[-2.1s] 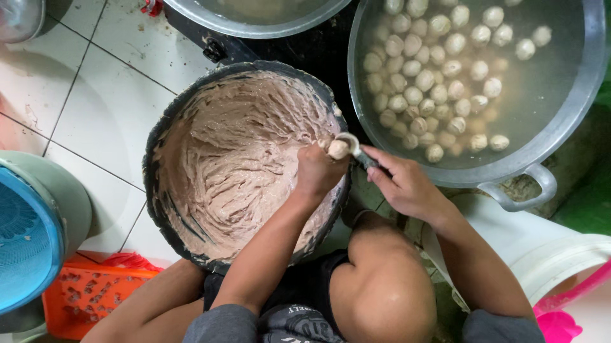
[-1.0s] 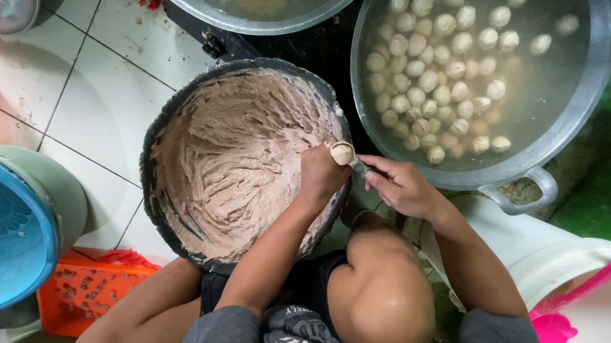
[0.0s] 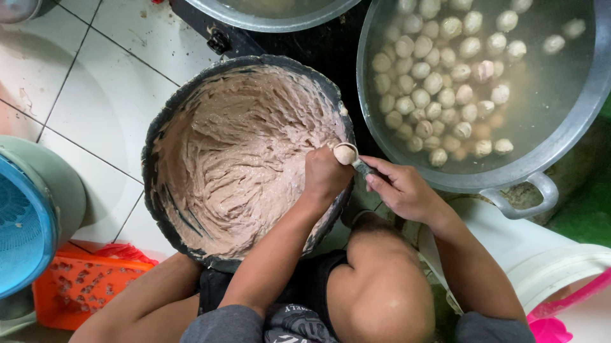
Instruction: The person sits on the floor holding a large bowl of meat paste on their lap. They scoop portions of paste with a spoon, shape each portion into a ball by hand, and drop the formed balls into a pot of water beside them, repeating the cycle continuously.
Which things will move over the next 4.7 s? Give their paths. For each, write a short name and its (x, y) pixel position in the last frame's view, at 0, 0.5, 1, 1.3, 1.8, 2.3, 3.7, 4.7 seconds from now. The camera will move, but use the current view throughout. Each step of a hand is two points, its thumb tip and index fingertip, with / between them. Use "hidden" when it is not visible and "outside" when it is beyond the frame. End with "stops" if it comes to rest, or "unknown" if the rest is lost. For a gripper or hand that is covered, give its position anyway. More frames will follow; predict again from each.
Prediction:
metal spoon with dark handle: (359, 164) (482, 100) (418, 130) (356, 163) (502, 63) (378, 139) (375, 131) (356, 157)
meatball: (344, 154) (483, 77) hidden hidden hidden hidden hidden hidden
meatball: hidden hidden (335, 155) (341, 152) (499, 41) hidden hidden hidden
left hand: (353, 163)/(347, 157) (341, 154)/(313, 146) (349, 146)/(340, 150) (349, 154)/(348, 151) (319, 149)/(290, 150) (346, 144)/(338, 142) (336, 136)/(322, 134) (347, 149)/(344, 147)
right hand: (370, 179)/(361, 156) (471, 117)/(488, 93) (421, 148)/(416, 146) (367, 178)/(357, 154) (492, 74)/(511, 44) (392, 156)/(385, 137) (391, 146)/(381, 127) (368, 166)/(361, 151)

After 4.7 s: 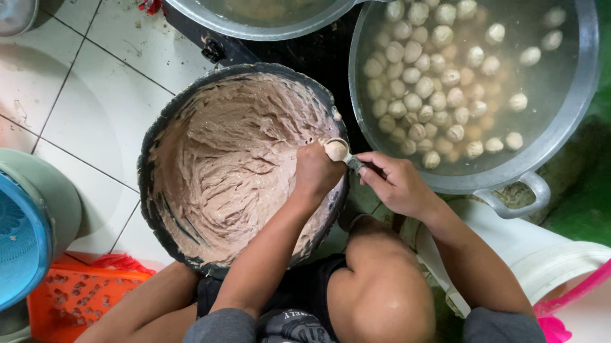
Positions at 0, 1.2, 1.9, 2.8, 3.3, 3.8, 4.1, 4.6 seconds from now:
metal spoon with dark handle: (351, 161) (378, 121) (448, 72) (402, 107) (376, 139) (375, 128) (472, 64) (349, 162)
meatball: hidden hidden hidden hidden (323, 156) (364, 113) (461, 45) hidden
left hand: (342, 154)/(339, 152) (331, 150)/(320, 142) (321, 146)/(310, 145) (325, 147)/(303, 152) (338, 148)/(331, 148) (329, 149)/(318, 144) (329, 149)/(318, 147) (341, 155)/(340, 153)
right hand: (363, 170)/(356, 155) (386, 136)/(379, 116) (450, 95)/(463, 71) (408, 125)/(407, 105) (392, 156)/(386, 138) (388, 142)/(382, 121) (466, 75)/(479, 50) (361, 178)/(353, 154)

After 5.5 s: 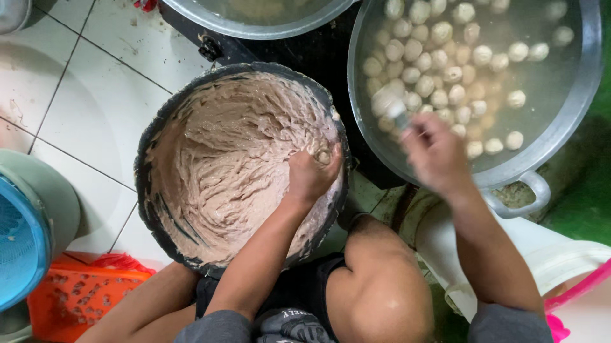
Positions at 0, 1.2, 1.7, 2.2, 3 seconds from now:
metal spoon with dark handle: (398, 116) (352, 158) (428, 74) (494, 49) (404, 176)
meatball: hidden (328, 154) (419, 55) hidden hidden
left hand: (338, 147)/(332, 149) (340, 151)/(332, 152) (300, 130)/(271, 139) (315, 158)/(284, 130) (266, 176)/(225, 159)
right hand: (408, 135)/(408, 127) (364, 174)/(357, 151) (429, 93)/(428, 75) (485, 70)/(494, 53) (402, 191)/(412, 171)

